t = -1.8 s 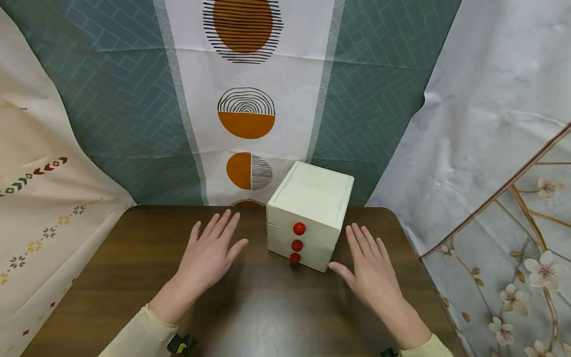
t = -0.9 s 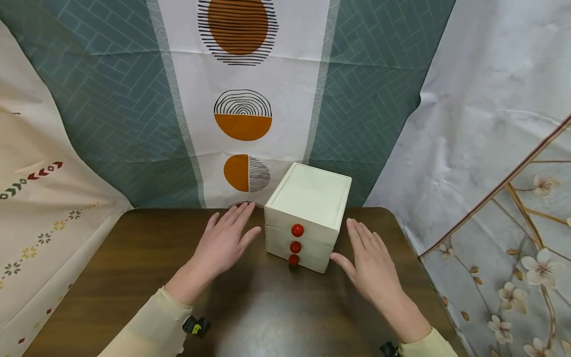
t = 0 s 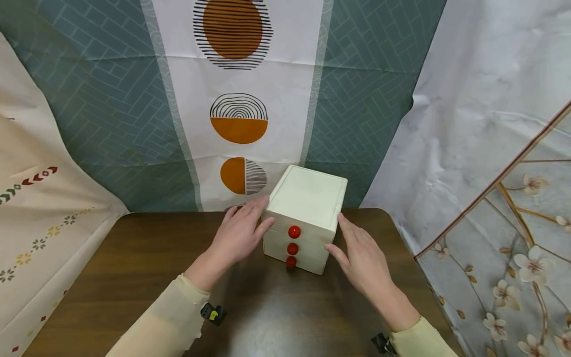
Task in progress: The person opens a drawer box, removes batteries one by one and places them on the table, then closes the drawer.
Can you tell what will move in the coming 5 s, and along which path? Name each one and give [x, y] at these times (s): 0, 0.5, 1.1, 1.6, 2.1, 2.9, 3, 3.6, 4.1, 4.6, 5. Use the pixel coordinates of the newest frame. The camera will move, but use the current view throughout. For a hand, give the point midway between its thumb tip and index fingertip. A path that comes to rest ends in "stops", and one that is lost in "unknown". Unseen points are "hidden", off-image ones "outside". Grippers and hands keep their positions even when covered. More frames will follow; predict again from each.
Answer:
cream drawer box with red knobs: [303, 218] [303, 218] [301, 219] [300, 220] [295, 220] [287, 218] [287, 219] [279, 220] [275, 220] stops
cream drawer with red knob: [297, 227] [297, 227] [297, 229] [296, 230] [294, 232] [287, 232] [286, 233] [279, 234] stops
left hand: [268, 211] [269, 213] [267, 217] [265, 219] [260, 222] [251, 224] [250, 225] [241, 227] [237, 228] [239, 220] [240, 209]
right hand: [331, 232] [328, 231] [327, 230] [326, 227] [323, 225] [315, 221] [314, 222] [306, 221] [302, 221] stops

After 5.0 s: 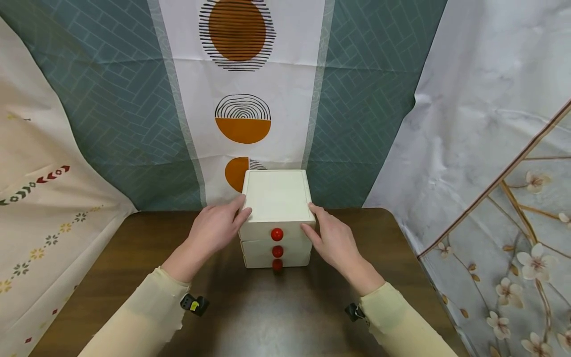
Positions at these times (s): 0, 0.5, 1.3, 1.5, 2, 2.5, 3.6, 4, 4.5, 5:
left hand: [244, 207] [243, 203] [243, 199] [242, 196] [244, 193] stops
right hand: [304, 217] [304, 215] [304, 217] [303, 218] [295, 224] [287, 232] [273, 234] stops

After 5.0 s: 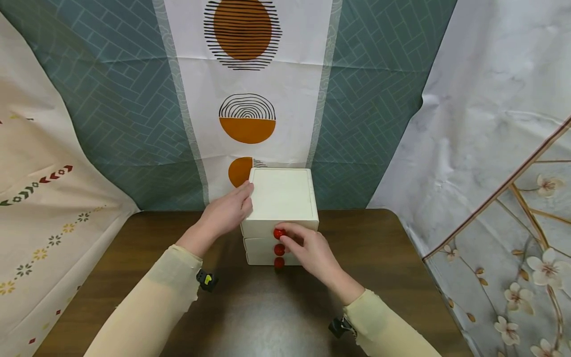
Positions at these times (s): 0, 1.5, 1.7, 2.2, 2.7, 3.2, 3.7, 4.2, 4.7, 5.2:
cream drawer with red knob: [280, 229] [279, 229] [279, 229] [279, 231] [280, 234] [280, 236] [280, 239] [280, 242] stops
right hand: [274, 234] [275, 236] [275, 235] [275, 238] [275, 244] [274, 251] [274, 259] [275, 265] stops

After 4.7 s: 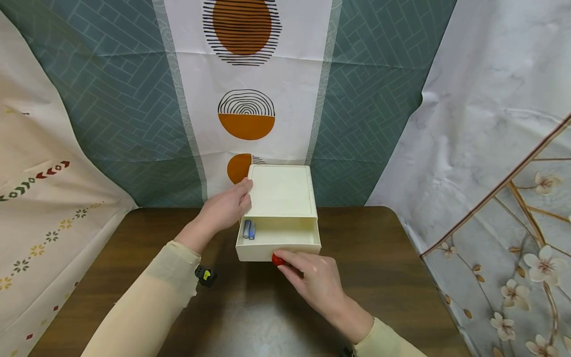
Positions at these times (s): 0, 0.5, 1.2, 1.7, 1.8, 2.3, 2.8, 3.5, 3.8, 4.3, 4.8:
right hand: [274, 262] [274, 265] [274, 269] [274, 271] [274, 271] [273, 275] [274, 281] [275, 286] [274, 287] [274, 287] [276, 281]

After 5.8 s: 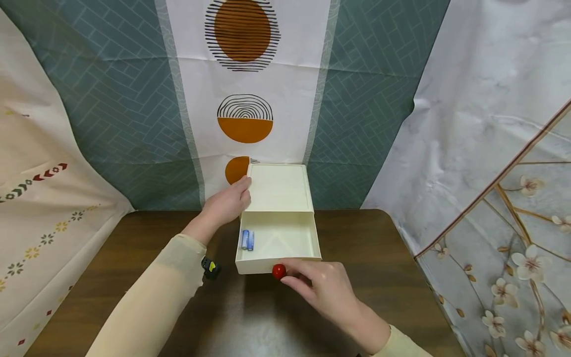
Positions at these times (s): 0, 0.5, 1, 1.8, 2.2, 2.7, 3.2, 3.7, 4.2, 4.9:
light blue battery: [251, 241] [251, 241] [251, 241] [251, 241] [251, 241] [251, 241] [250, 240] [250, 240] [255, 238] [275, 224]
right hand: [276, 274] [278, 263] [271, 238] [255, 237] [248, 243] [249, 247] [250, 248] [250, 247] [252, 245] [270, 231]

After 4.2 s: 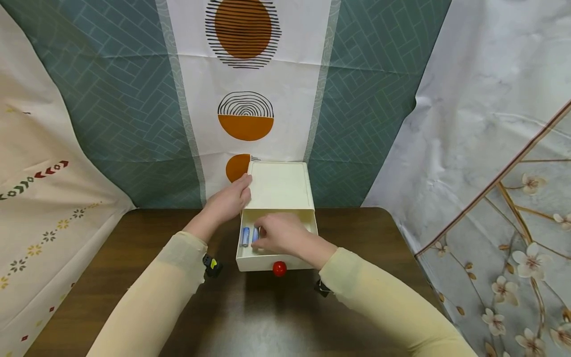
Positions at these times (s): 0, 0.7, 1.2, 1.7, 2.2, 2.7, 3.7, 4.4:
light blue battery: [255, 235] [274, 221] [304, 215] [321, 220] [333, 232] [338, 238] [339, 252] [337, 255]
right hand: [253, 243] [270, 228] [300, 222] [317, 225] [329, 233] [334, 240] [336, 254] [334, 257]

